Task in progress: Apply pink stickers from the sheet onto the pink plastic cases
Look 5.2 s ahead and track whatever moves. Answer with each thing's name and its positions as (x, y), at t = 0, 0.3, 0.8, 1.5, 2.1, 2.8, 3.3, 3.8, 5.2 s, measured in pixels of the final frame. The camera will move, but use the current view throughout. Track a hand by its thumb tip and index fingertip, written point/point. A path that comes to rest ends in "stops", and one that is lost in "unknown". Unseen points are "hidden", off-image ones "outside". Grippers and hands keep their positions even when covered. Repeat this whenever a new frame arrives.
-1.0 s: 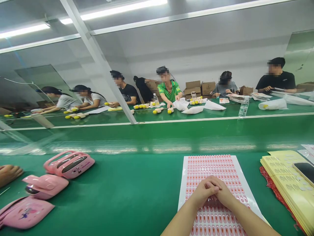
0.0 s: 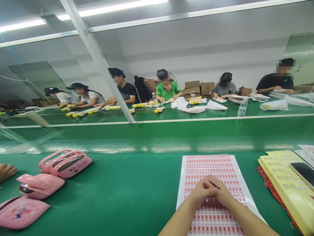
right hand: (205, 182)/(203, 185) (205, 183)/(203, 185) (204, 183)/(203, 184) (205, 185)/(203, 181) (204, 188)/(202, 182) stops

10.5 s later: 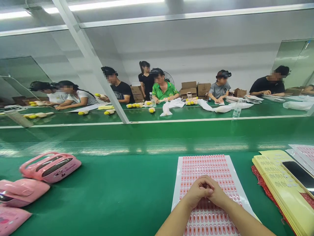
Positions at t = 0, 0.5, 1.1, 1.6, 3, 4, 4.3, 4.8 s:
left hand: (214, 193)/(212, 190) (214, 194)/(213, 189) (214, 190)/(211, 191) (213, 189)/(211, 191) (208, 183)/(211, 180) (213, 188)/(214, 185) (213, 190)/(214, 183) (213, 191)/(213, 178)
right hand: (200, 188)/(198, 184) (200, 188)/(198, 184) (201, 192)/(197, 185) (202, 193)/(197, 186) (200, 186)/(199, 182) (203, 179)/(200, 184) (203, 178)/(201, 186) (204, 177)/(204, 191)

